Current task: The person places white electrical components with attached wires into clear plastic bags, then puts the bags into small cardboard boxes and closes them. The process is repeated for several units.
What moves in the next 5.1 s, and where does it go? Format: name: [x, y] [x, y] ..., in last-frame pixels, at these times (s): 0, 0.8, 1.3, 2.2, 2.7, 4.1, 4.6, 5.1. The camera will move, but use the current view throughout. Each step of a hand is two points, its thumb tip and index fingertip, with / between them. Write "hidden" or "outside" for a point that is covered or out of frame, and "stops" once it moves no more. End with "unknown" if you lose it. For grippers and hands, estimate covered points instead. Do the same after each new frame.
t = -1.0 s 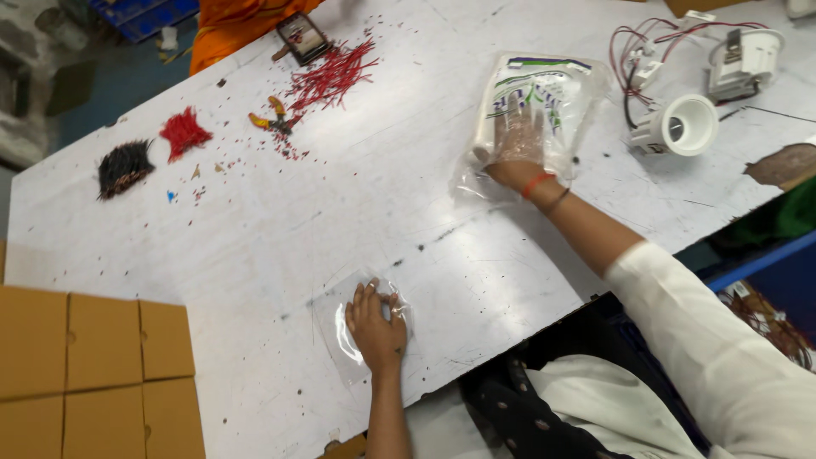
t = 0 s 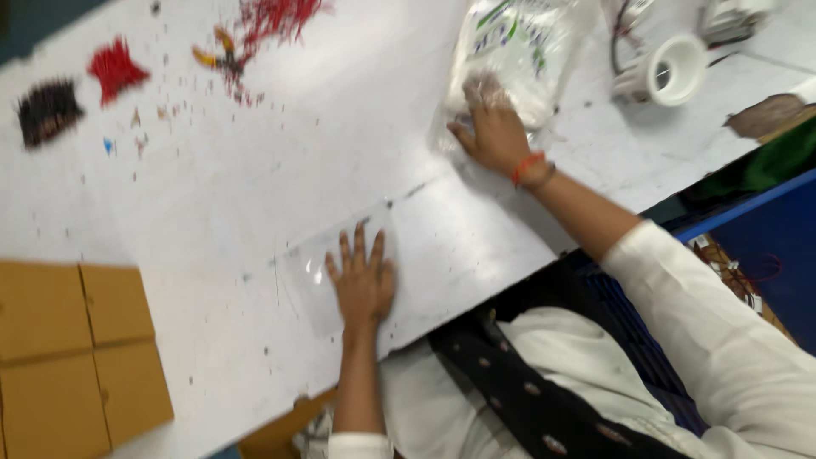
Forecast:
clear plastic bag: [342, 270] [380, 276] [385, 271] [396, 257] [392, 263] [381, 245] [383, 249] [373, 245]
white round light fixture with wires: [666, 71] [666, 71] [666, 71] [666, 71] [666, 71] [632, 53] [532, 194] [471, 194]
left hand: [388, 262]/[379, 232] [431, 256]/[410, 226] [434, 254]/[420, 228] [418, 264]/[418, 269] [387, 273]/[378, 257] [426, 261]/[432, 244] [423, 267]/[432, 252] [408, 244]/[414, 228]
right hand: [449, 129]/[466, 93] [433, 249]/[429, 233] [445, 249]/[451, 259] [441, 262]/[449, 260] [445, 253]/[450, 238] [598, 78]/[630, 19] [517, 226]/[540, 198] [477, 231]/[465, 164]

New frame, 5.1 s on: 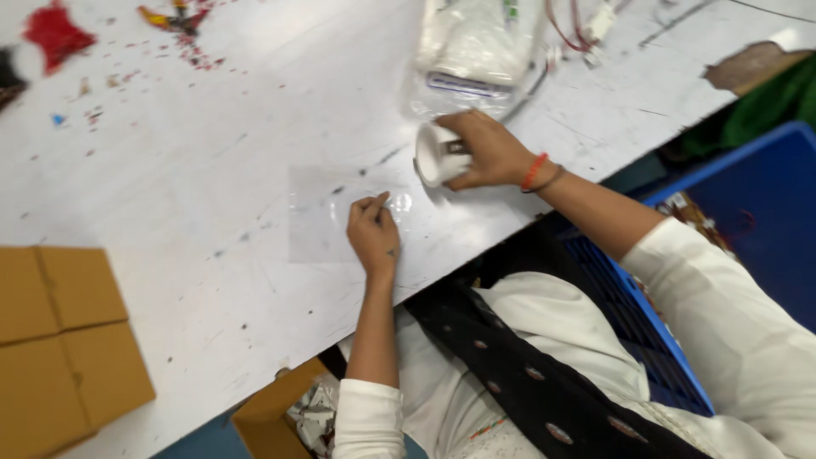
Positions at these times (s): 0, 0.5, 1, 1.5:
clear plastic bag: [347, 214] [329, 220] [308, 246] [284, 242]
white round light fixture with wires: [442, 153] [405, 213] [386, 230] [385, 243]
left hand: [384, 211]/[389, 195] [372, 214]/[373, 207] [363, 217]/[360, 211] [369, 221]/[365, 215]
right hand: [452, 194]/[437, 123] [416, 242]/[404, 185] [387, 247]/[368, 205] [379, 260]/[366, 217]

